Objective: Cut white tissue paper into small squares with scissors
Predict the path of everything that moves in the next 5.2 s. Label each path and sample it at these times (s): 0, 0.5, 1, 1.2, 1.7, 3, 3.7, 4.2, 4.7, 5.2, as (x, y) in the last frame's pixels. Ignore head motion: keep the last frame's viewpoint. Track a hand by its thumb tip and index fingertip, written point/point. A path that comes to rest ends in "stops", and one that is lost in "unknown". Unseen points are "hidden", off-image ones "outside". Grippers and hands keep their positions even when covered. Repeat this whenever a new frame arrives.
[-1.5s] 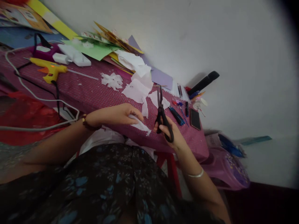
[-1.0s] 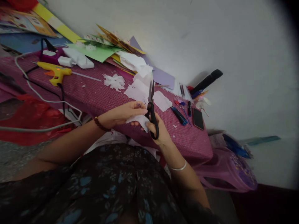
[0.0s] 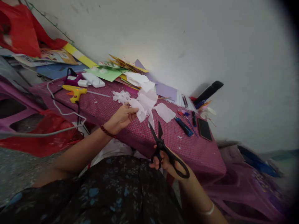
black-handled scissors: (163, 148) (159, 143) (160, 143) (160, 142) (161, 141) (165, 143) (167, 138) (169, 139) (145, 120) (136, 115)
white tissue paper strip: (140, 110) (144, 109) (146, 110) (146, 110) (149, 115) (154, 125) (157, 129) (146, 118) (125, 105) (117, 104)
left hand: (140, 110)/(137, 104) (144, 112)/(139, 103) (146, 115)/(143, 104) (147, 116)/(143, 105) (149, 120)/(146, 108) (156, 129)/(154, 125) (156, 139)/(155, 138) (147, 120)/(148, 117) (129, 107)/(129, 104) (121, 107)/(122, 103)
right hand: (176, 162)/(156, 147) (172, 156)/(153, 145) (173, 155)/(154, 145) (174, 155)/(154, 145) (175, 152)/(156, 144) (171, 150)/(158, 145) (176, 149)/(163, 142) (176, 152)/(164, 145) (150, 126)/(147, 130) (136, 119)/(136, 121)

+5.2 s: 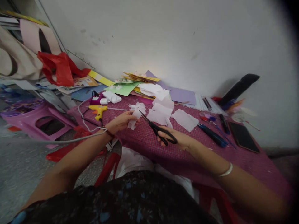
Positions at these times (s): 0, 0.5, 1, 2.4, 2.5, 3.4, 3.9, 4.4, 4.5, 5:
black-handled scissors: (155, 128) (159, 139) (149, 125) (149, 125) (148, 124) (148, 125) (146, 124) (146, 124) (146, 125) (197, 143)
white tissue paper strip: (135, 118) (130, 121) (132, 117) (132, 114) (132, 114) (131, 112) (134, 116) (135, 117) (135, 117) (131, 118)
left hand: (139, 120)/(139, 116) (136, 118)/(135, 121) (137, 115)/(137, 118) (133, 113)/(131, 114) (134, 114)/(133, 116) (131, 112)/(127, 113) (136, 117)/(133, 117) (138, 117)/(135, 117) (137, 117)/(135, 117) (131, 116)/(130, 118)
right hand: (156, 133)/(155, 134) (154, 142)/(153, 135) (151, 129)/(152, 131) (151, 128)/(150, 129) (150, 127)/(150, 129) (149, 128)/(150, 128) (149, 127)/(148, 128) (146, 128)/(149, 130) (146, 129)/(148, 130) (201, 152)/(198, 139)

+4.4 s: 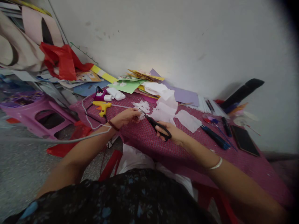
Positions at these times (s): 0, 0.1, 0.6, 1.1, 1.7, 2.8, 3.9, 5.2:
black-handled scissors: (154, 123) (153, 123) (201, 144) (210, 152) stops
white tissue paper strip: (141, 115) (140, 115) (136, 116) (157, 125) (154, 121) (141, 114) hidden hidden
narrow white tissue offcut: (175, 129) (175, 129) (175, 129) (183, 134) (196, 137) (196, 137) hidden hidden
small layered white tissue piece: hidden hidden hidden hidden hidden hidden (149, 125) (161, 120)
left hand: (143, 115)/(140, 115) (142, 115)/(140, 115) (135, 114)/(135, 116) (160, 127)/(158, 125) (159, 127)/(157, 124) (143, 117)/(140, 117) (145, 123)/(142, 120) (159, 123)/(158, 124)
right hand: (153, 127)/(154, 128) (153, 128)/(153, 128) (205, 153)/(201, 140) (180, 138)/(176, 128) (166, 116)/(167, 116) (153, 130)/(152, 130) (150, 124)/(153, 125) (162, 117)/(165, 122)

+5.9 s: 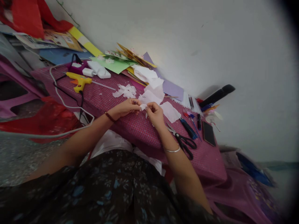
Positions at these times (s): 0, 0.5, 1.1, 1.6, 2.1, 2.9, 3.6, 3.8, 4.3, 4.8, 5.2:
left hand: (142, 109)/(140, 108) (144, 110)/(144, 104) (141, 108)/(141, 109) (141, 110)/(143, 110) (142, 110)/(139, 114) (142, 110)/(140, 113) (142, 108)/(140, 110) (143, 109)/(141, 112) (131, 97)/(130, 98) (139, 113)/(140, 111) (138, 107)/(138, 109)
right hand: (146, 108)/(145, 107) (150, 108)/(146, 107) (146, 106)/(148, 108) (145, 105)/(147, 109) (144, 106)/(147, 111) (142, 107)/(145, 111) (145, 107)/(146, 109) (143, 107)/(145, 109) (149, 106)/(150, 108) stops

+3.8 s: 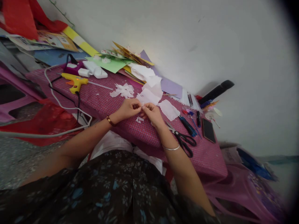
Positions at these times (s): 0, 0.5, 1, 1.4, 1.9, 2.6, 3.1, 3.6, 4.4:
left hand: (141, 108)/(139, 111) (128, 96)/(127, 97) (137, 112)/(138, 110) (136, 106)/(136, 108) (143, 105)/(141, 107) (142, 107)/(142, 106) (142, 107)/(142, 110) (134, 96)/(135, 97) (118, 88)/(121, 85)
right hand: (141, 106)/(142, 108) (147, 105)/(148, 107) (149, 104)/(150, 106) (148, 104)/(148, 107) (142, 108)/(142, 107) (143, 107)/(142, 108) (143, 106)/(143, 110) (146, 104)/(146, 107) (144, 106)/(142, 108)

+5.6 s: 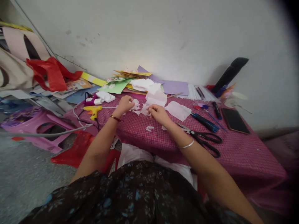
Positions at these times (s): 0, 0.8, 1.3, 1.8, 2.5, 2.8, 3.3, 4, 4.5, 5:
right hand: (149, 109)/(146, 110) (146, 106)/(146, 108) (146, 106)/(146, 108) (147, 106)/(147, 107) (146, 108)/(144, 108) (146, 109)/(144, 109) (143, 107)/(144, 110) (145, 107)/(145, 109) stops

